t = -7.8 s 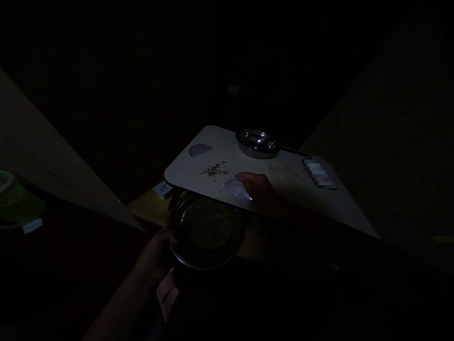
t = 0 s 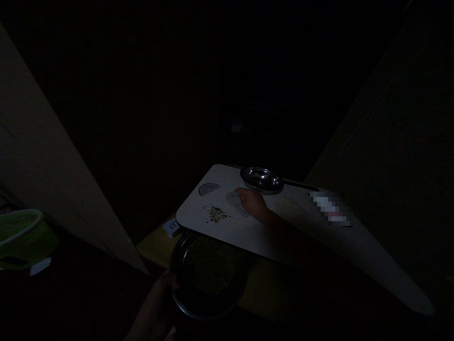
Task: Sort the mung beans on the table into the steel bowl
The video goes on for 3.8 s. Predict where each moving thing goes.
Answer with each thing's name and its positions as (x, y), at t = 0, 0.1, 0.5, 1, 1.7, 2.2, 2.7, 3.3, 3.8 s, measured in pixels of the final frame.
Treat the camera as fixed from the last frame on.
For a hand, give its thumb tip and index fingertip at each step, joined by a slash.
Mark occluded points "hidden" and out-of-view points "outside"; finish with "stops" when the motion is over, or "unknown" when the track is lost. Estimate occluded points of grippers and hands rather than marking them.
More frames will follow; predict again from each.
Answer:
clear plastic set square: (237, 202) (240, 204) (237, 223) (243, 219) (238, 214) (229, 215) (200, 214) (238, 195) hidden
small pile of mung beans: (216, 214) (216, 214) (216, 214) (216, 214) (216, 214) (222, 211) (206, 221) (225, 212) (225, 212)
right hand: (239, 194)/(233, 193) (243, 194)/(236, 194) (242, 215)/(234, 214) (249, 213)/(240, 211) (243, 206)/(235, 205) (234, 208)/(226, 208) (207, 206)/(203, 209) (245, 190)/(239, 191) unknown

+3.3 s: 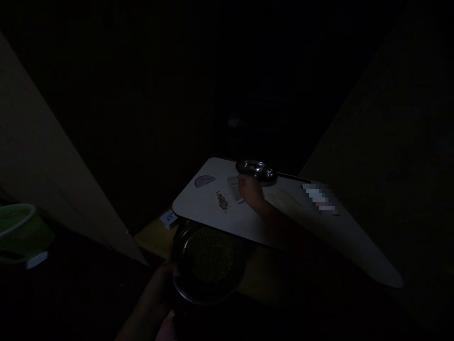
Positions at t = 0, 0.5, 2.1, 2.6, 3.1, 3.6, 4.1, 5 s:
clear plastic set square: (234, 188) hidden (237, 215) (235, 214) (231, 214) (238, 211) (236, 213) (214, 209)
left hand: (187, 272)/(180, 266) (185, 274)/(182, 264) (186, 273)/(185, 256) (185, 274)/(185, 260) (186, 275)/(183, 261) (186, 275)/(183, 263) (185, 274)/(184, 265) (183, 273)/(181, 258)

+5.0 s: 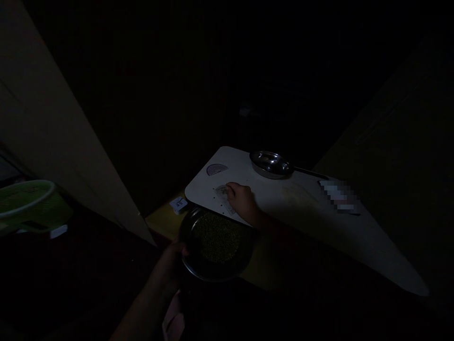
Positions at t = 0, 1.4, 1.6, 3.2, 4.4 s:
clear plastic set square: (224, 197) (240, 199) (247, 193) (225, 207) (237, 199)
right hand: (228, 188)/(223, 190) (243, 195)/(236, 195) (251, 189)/(245, 189) (228, 200)/(222, 201) (240, 192)/(234, 195)

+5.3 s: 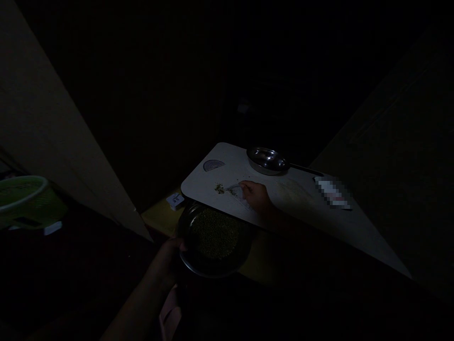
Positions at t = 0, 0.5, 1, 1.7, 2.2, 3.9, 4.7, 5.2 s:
clear plastic set square: (236, 192) (233, 189) (228, 196) (230, 194) (226, 192) (220, 194) (223, 196) (231, 193)
right hand: (241, 185)/(235, 186) (237, 184)/(230, 186) (233, 191)/(225, 192) (233, 189)/(226, 191) (230, 187)/(223, 189) (224, 187)/(217, 186) (225, 190)/(217, 191) (235, 188)/(228, 188)

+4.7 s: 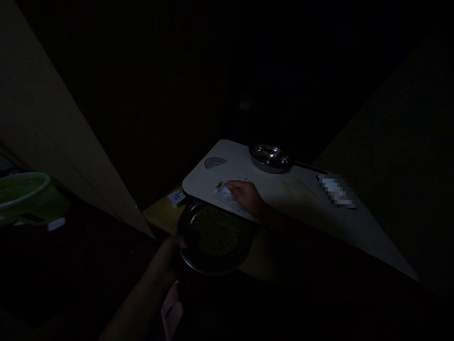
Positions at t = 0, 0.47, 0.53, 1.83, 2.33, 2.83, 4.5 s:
right hand: (226, 188)/(218, 189) (237, 185)/(229, 186) (235, 184)/(228, 184) (231, 186)/(225, 186) stops

